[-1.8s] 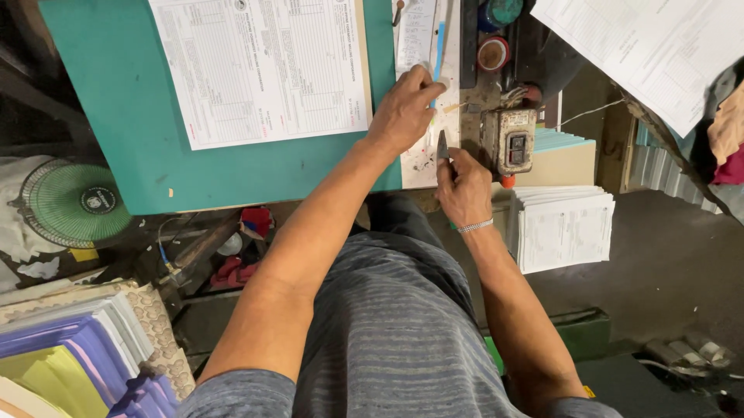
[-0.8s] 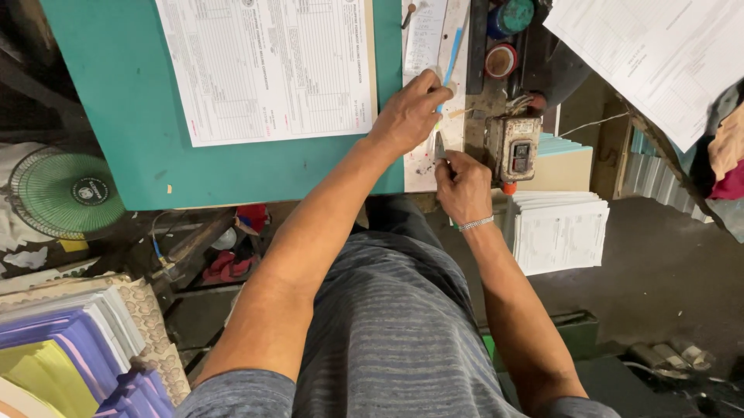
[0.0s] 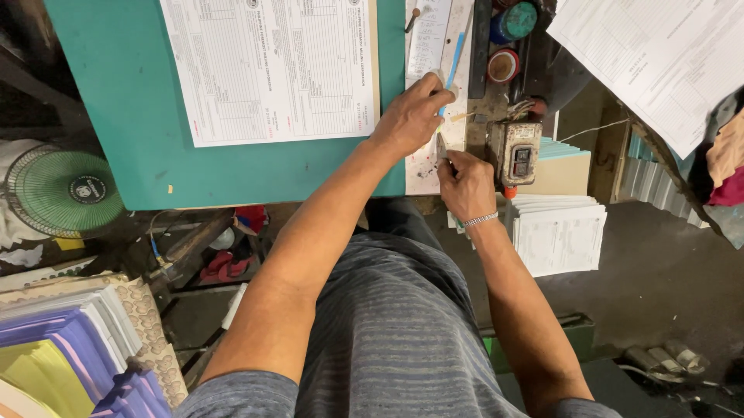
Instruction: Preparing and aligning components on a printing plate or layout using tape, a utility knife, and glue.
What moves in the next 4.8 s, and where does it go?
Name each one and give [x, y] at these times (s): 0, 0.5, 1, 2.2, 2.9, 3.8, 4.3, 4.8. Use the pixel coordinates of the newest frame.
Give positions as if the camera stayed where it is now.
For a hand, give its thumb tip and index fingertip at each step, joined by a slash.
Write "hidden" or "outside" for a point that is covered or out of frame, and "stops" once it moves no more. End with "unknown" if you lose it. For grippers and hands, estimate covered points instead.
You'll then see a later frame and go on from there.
blue and white strip: [451, 75] [449, 75] [447, 78] [432, 84] [371, 178] [384, 158] stops
green-handled utility knife: [445, 160] [445, 151] [441, 150] [489, 193] [497, 148] [445, 167] stops
left hand: [438, 117]/[450, 99] [439, 122]/[451, 97] [438, 121]/[451, 96] [456, 129]/[447, 105] [437, 162]/[434, 161] [433, 144]/[430, 142] stops
right hand: [445, 162]/[445, 155] [444, 155]/[447, 162] [443, 156]/[447, 159] [473, 168]/[472, 158] [475, 161]/[484, 168] [445, 179]/[449, 178] [438, 184]/[444, 180] [441, 178]/[445, 178]

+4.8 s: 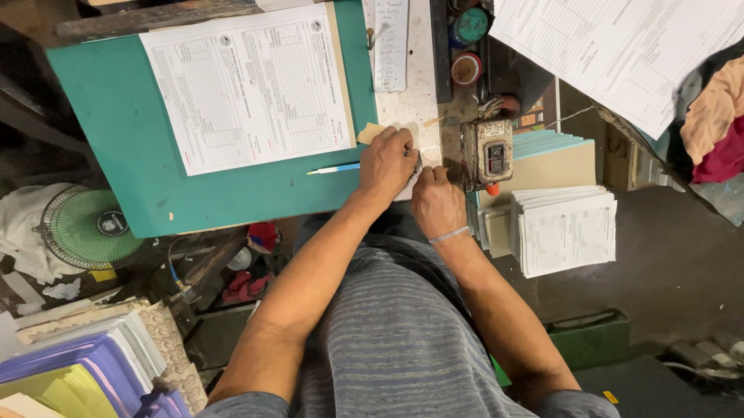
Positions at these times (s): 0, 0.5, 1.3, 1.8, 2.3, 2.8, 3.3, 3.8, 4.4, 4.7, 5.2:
blue and white strip: [359, 165] [360, 162] [364, 173] [355, 176] [340, 189] [123, 369] outside outside hidden hidden hidden
small blue glue jar: [462, 35] [462, 35] [462, 35] [462, 35] [462, 35] [462, 35] [462, 35] [462, 35] [462, 35] [462, 35] [402, 61]
green jar lid: [472, 24] [472, 24] [472, 24] [472, 24] [472, 24] [472, 24] [472, 24] [472, 24] [472, 24] [472, 24] [414, 58]
tiny white cut piece of strip: hidden hidden hidden hidden hidden hidden hidden hidden [197, 222] [221, 141] [213, 100]
left hand: [414, 151]/[407, 149] [413, 150]/[407, 148] [403, 148]/[399, 144] [400, 145]/[395, 140] [377, 148]/[373, 150] [175, 275]/[171, 275] outside outside [168, 234]/[158, 227] [220, 142]/[202, 136] [211, 108]/[202, 102]
right hand: [421, 182]/[425, 182] [424, 178]/[426, 179] [433, 166]/[444, 144] [415, 140]/[418, 139] [401, 134]/[400, 140] [376, 146]/[374, 143] [284, 120]/[290, 119] [64, 294]/[68, 285] [226, 213]/[227, 212] [328, 127]/[336, 116] [447, 51]/[484, 6]

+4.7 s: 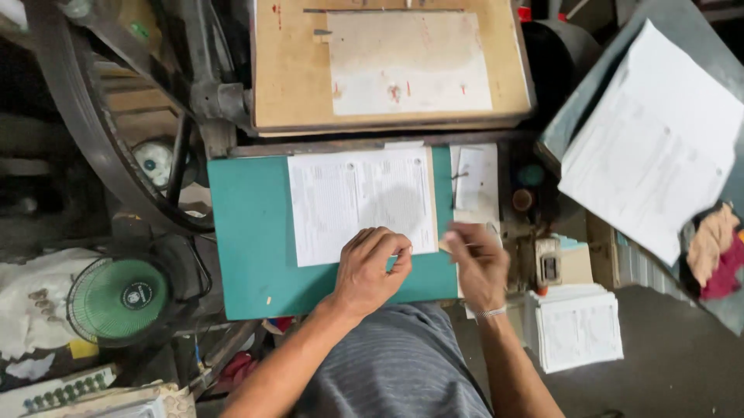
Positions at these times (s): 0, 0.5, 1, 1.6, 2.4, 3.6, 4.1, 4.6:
small blue glue jar: [522, 179] [493, 194] [456, 214] [426, 218] [417, 218] [411, 208] stops
green jar lid: [531, 175] [506, 195] [473, 221] [439, 227] [440, 254] [447, 256] [445, 253] [443, 228]
tiny white cut piece of strip: [409, 250] [374, 214] [423, 197] [411, 178] [408, 176] [396, 169] stops
left hand: [404, 249]/[400, 246] [371, 218]/[367, 215] [415, 200]/[413, 199] [414, 177]/[413, 179] [411, 173]/[409, 175] [400, 168]/[399, 169] [397, 163]/[395, 167] [391, 166]/[390, 170]
right hand: [450, 237]/[454, 228] [512, 182]/[542, 159] [456, 228]/[482, 202] [425, 239]/[443, 208] [431, 266]/[429, 226] [450, 261]/[430, 218] [463, 246]/[426, 218] [441, 245]/[444, 208]

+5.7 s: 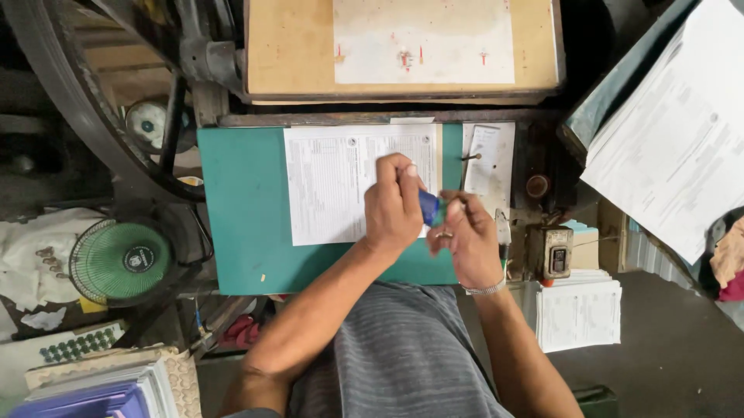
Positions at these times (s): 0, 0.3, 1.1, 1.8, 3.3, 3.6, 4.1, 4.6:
small blue glue jar: [427, 208] [427, 201] [543, 151] [537, 134] stops
green jar lid: [441, 212] [439, 205] [496, 164] [547, 128] stops
tiny white cut piece of strip: [413, 171] [415, 166] [428, 147] [425, 123] [414, 133] [414, 137] [413, 138] [423, 137]
left hand: [410, 168]/[407, 164] [411, 163]/[408, 159] [427, 144]/[426, 146] [416, 124]/[415, 119] [406, 131]/[404, 130] stops
right hand: [449, 205]/[441, 191] [446, 198]/[441, 185] [548, 157]/[579, 157] [448, 146]/[435, 123] [432, 151]/[419, 132] [430, 153]/[419, 135] [427, 154]/[417, 136] [424, 136]/[432, 122]

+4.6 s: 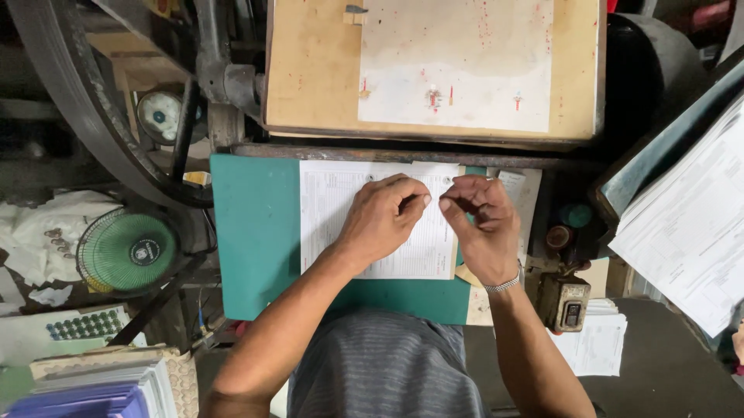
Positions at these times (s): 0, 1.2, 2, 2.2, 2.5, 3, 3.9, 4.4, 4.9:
tiny white cut piece of strip: [444, 201] [431, 90] stops
left hand: [425, 198]/[424, 195] [416, 79]/[416, 79] [422, 86]/[421, 83] [422, 87]/[421, 84] [422, 87]/[421, 84] [422, 86]/[420, 84] [422, 85]/[418, 83] [423, 89]/[420, 84] [425, 91]/[420, 84]
right hand: [446, 201]/[456, 186] [443, 86]/[452, 54] [443, 86]/[452, 49] [442, 88]/[451, 49] [443, 87]/[451, 49] [442, 86]/[454, 63] [438, 88]/[460, 49] [439, 85]/[456, 41] [442, 84]/[456, 41]

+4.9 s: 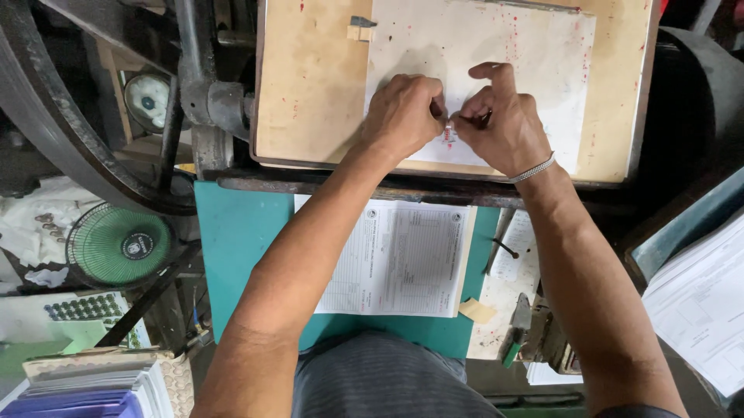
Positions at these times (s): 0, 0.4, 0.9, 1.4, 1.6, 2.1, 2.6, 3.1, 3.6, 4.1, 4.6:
right hand: [459, 118]/[481, 71] [454, 125]/[480, 66] [460, 120]/[488, 57] [459, 120]/[485, 66] [458, 121]/[481, 66] [459, 123]/[478, 65] [455, 117]/[475, 58] [455, 118]/[463, 64] [454, 119]/[462, 70] [449, 122]/[466, 73] [449, 120]/[465, 64]

